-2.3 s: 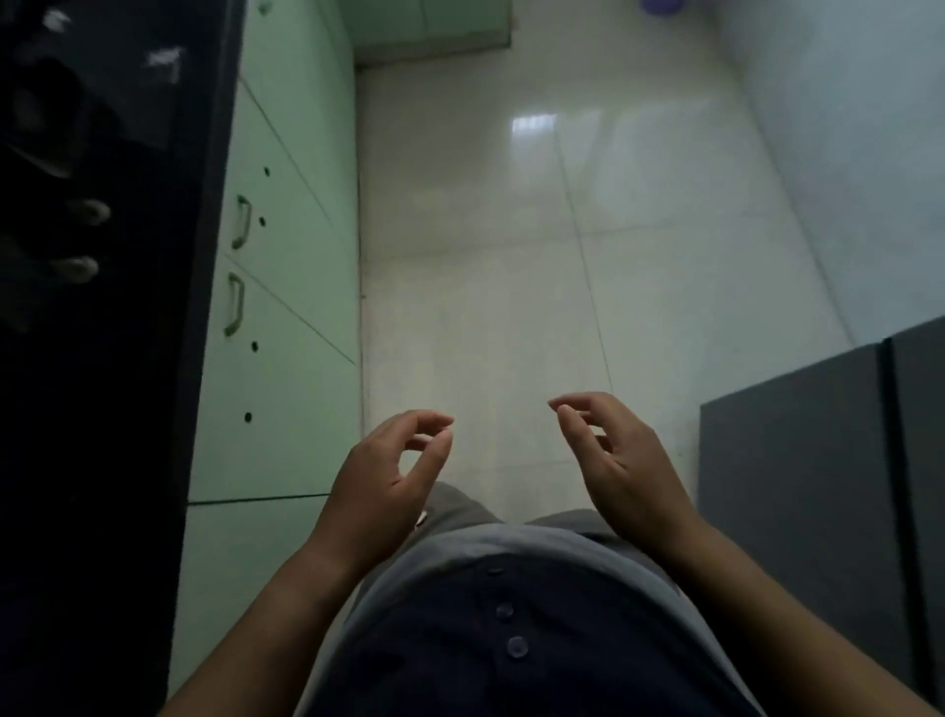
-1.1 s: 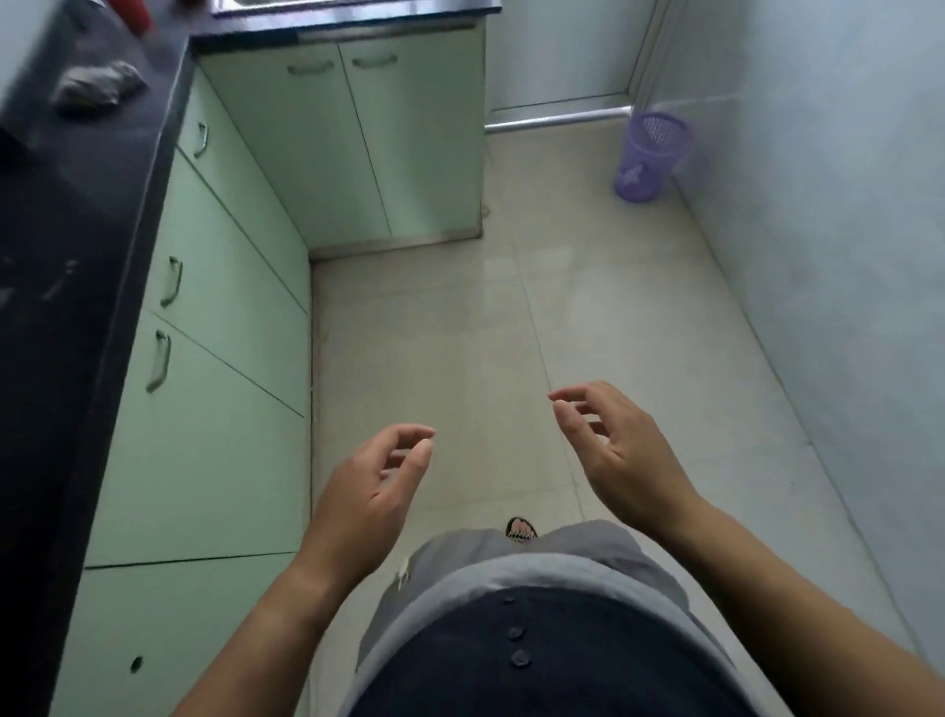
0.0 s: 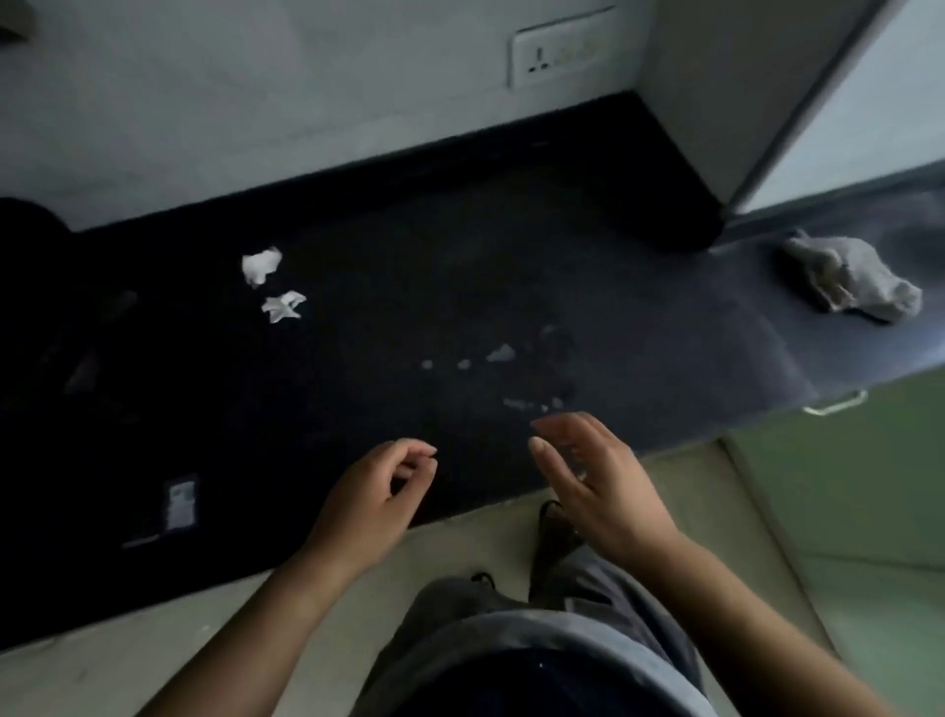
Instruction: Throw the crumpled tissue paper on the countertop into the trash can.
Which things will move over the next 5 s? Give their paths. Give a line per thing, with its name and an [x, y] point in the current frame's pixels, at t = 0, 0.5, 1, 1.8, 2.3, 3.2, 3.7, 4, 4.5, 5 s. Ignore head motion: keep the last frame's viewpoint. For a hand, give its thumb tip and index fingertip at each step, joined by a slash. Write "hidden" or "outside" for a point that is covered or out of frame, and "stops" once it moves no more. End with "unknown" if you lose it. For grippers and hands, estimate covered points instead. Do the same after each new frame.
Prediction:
crumpled white tissue: [260, 266] [260, 266] [260, 266] [258, 285] [284, 283] [438, 482] outside outside outside hidden
left hand: [431, 459]/[440, 451] [316, 393]/[313, 388] [255, 337]/[242, 317] [258, 337]/[244, 316] [258, 337]/[243, 314] [338, 485]/[340, 452] outside outside outside outside
right hand: [535, 442]/[529, 426] [364, 353]/[369, 337] [264, 303]/[252, 271] [256, 294]/[243, 284] [280, 278]/[277, 275] [427, 476]/[425, 481] outside outside outside unknown

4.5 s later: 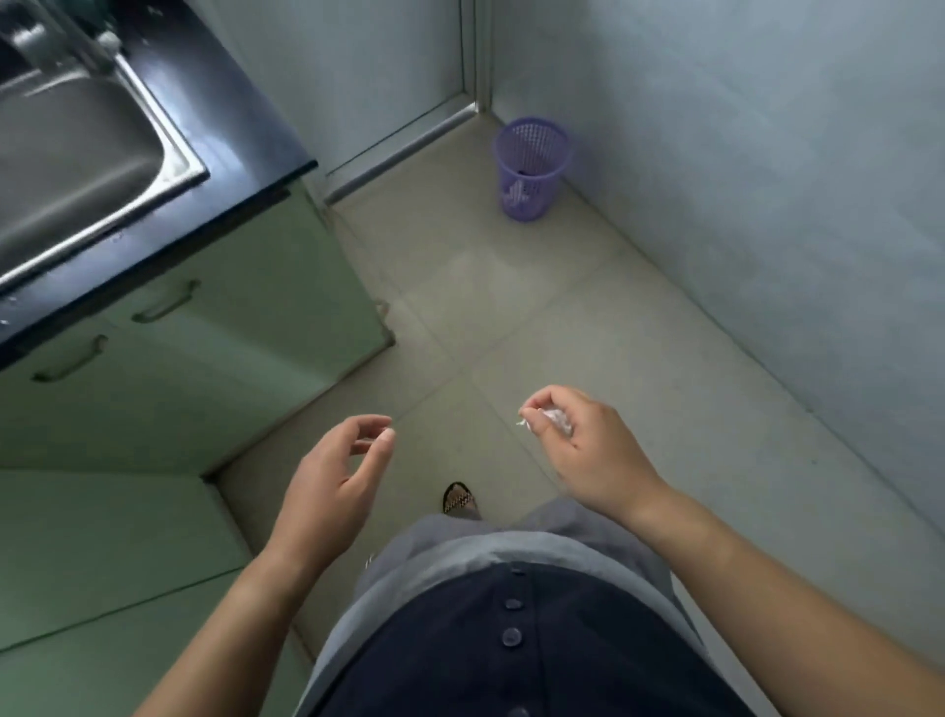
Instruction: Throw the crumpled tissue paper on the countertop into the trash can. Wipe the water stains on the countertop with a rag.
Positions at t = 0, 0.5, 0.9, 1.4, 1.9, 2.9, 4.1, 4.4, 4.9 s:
crumpled white tissue: [552, 421] [638, 204] [672, 42] outside [566, 37] [520, 179] stops
left hand: [388, 433]/[395, 424] [495, 178]/[498, 185] [539, 11]/[542, 22] outside [504, 45]/[504, 53] [503, 137]/[497, 132] outside outside [495, 13]/[493, 23]
right hand: [528, 410]/[524, 421] [622, 186]/[614, 195] [659, 29]/[652, 34] outside [556, 28]/[556, 28] [532, 148]/[537, 147] outside outside outside

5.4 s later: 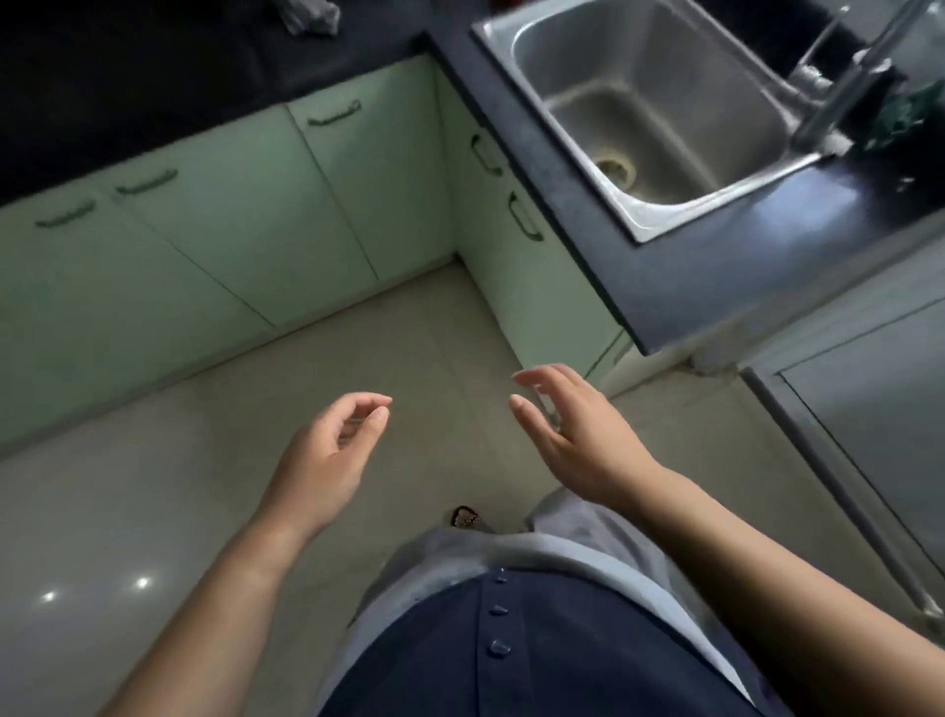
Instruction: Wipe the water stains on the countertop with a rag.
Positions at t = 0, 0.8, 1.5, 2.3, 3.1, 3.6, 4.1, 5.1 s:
grey rag: [309, 15] [309, 15] [309, 15] [303, 45] [161, 76] [147, 98] [149, 92] [94, 96]
left hand: [383, 413]/[398, 404] [214, 120]/[223, 120] [226, 41]/[221, 38] [238, 66]/[222, 47] [109, 77]/[110, 74] outside outside outside
right hand: [508, 396]/[512, 377] [310, 57]/[321, 65] outside [288, 43]/[282, 14] [139, 65]/[130, 41] [114, 85]/[111, 60] [111, 78]/[116, 58] [57, 81]/[60, 69]

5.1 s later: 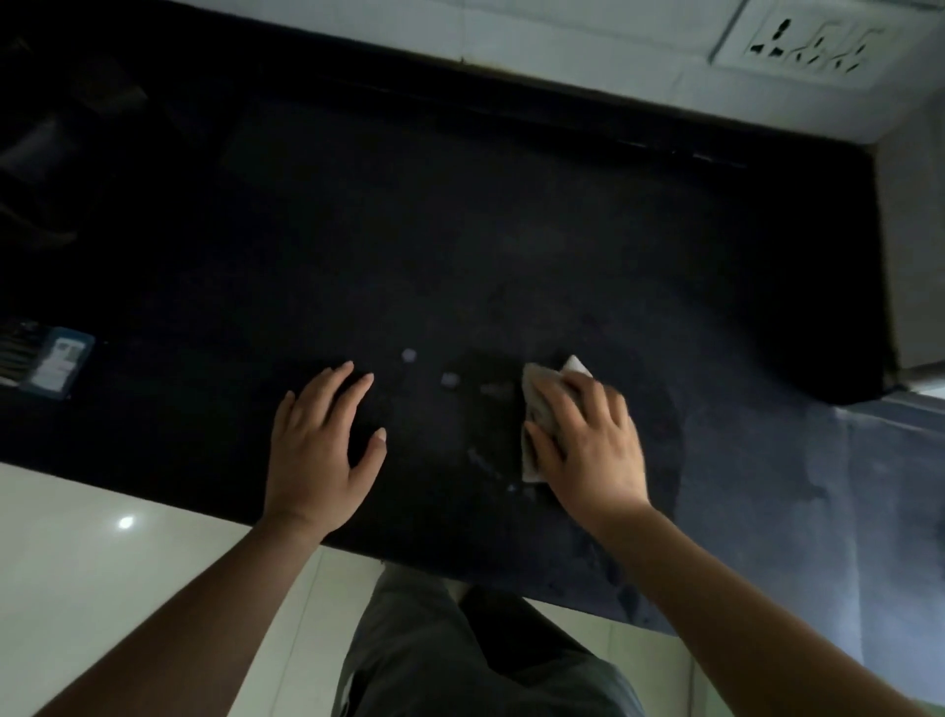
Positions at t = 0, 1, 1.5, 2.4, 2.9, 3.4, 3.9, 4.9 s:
grey rag: [548, 411] [532, 346] [502, 376] [376, 312] [426, 307] [339, 401] [307, 386] [533, 462]
left hand: [380, 429]/[366, 381] [380, 428]/[367, 378] [283, 364]/[288, 316] [282, 361]/[290, 312] [281, 360]/[290, 312] [279, 360]/[289, 313] [236, 419]/[257, 373] [298, 455]/[269, 399]
right hand: [535, 420]/[544, 379] [524, 341]/[546, 309] [494, 373]/[523, 343] [361, 311]/[388, 282] [419, 301]/[451, 277] [327, 408]/[352, 373] [293, 388]/[318, 355] [529, 465]/[554, 427]

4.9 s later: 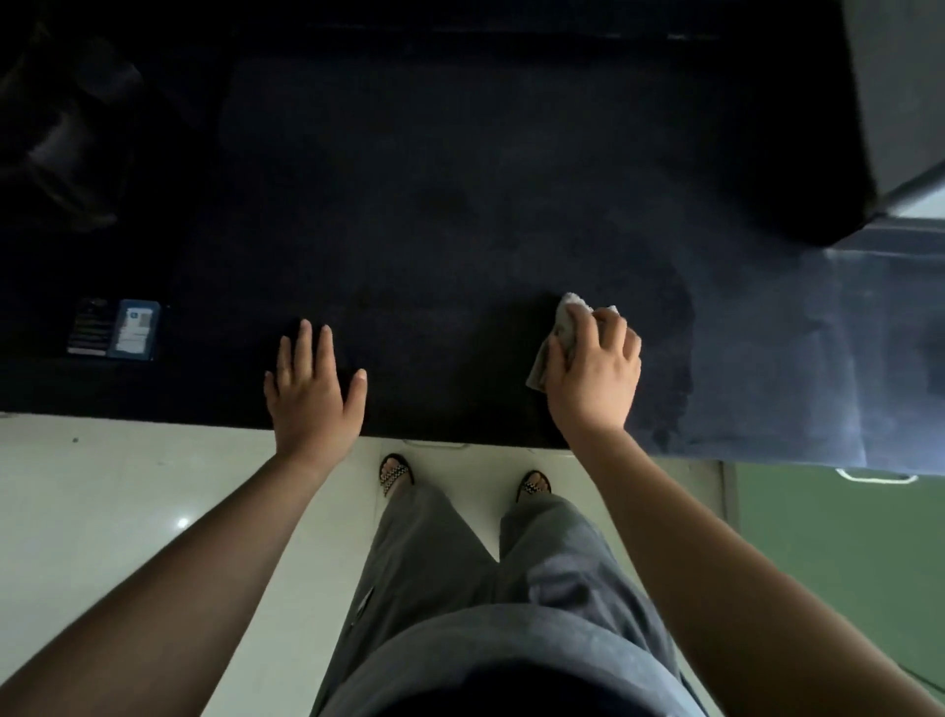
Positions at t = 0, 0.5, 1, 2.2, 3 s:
grey rag: [563, 340] [483, 329] [351, 319] [644, 593] outside
left hand: [359, 372]/[322, 329] [333, 360]/[316, 324] [276, 320]/[274, 283] [507, 472]/[517, 435] outside
right hand: [559, 342]/[576, 307] [475, 330]/[489, 298] [340, 326]/[352, 295] [655, 545]/[673, 511] outside

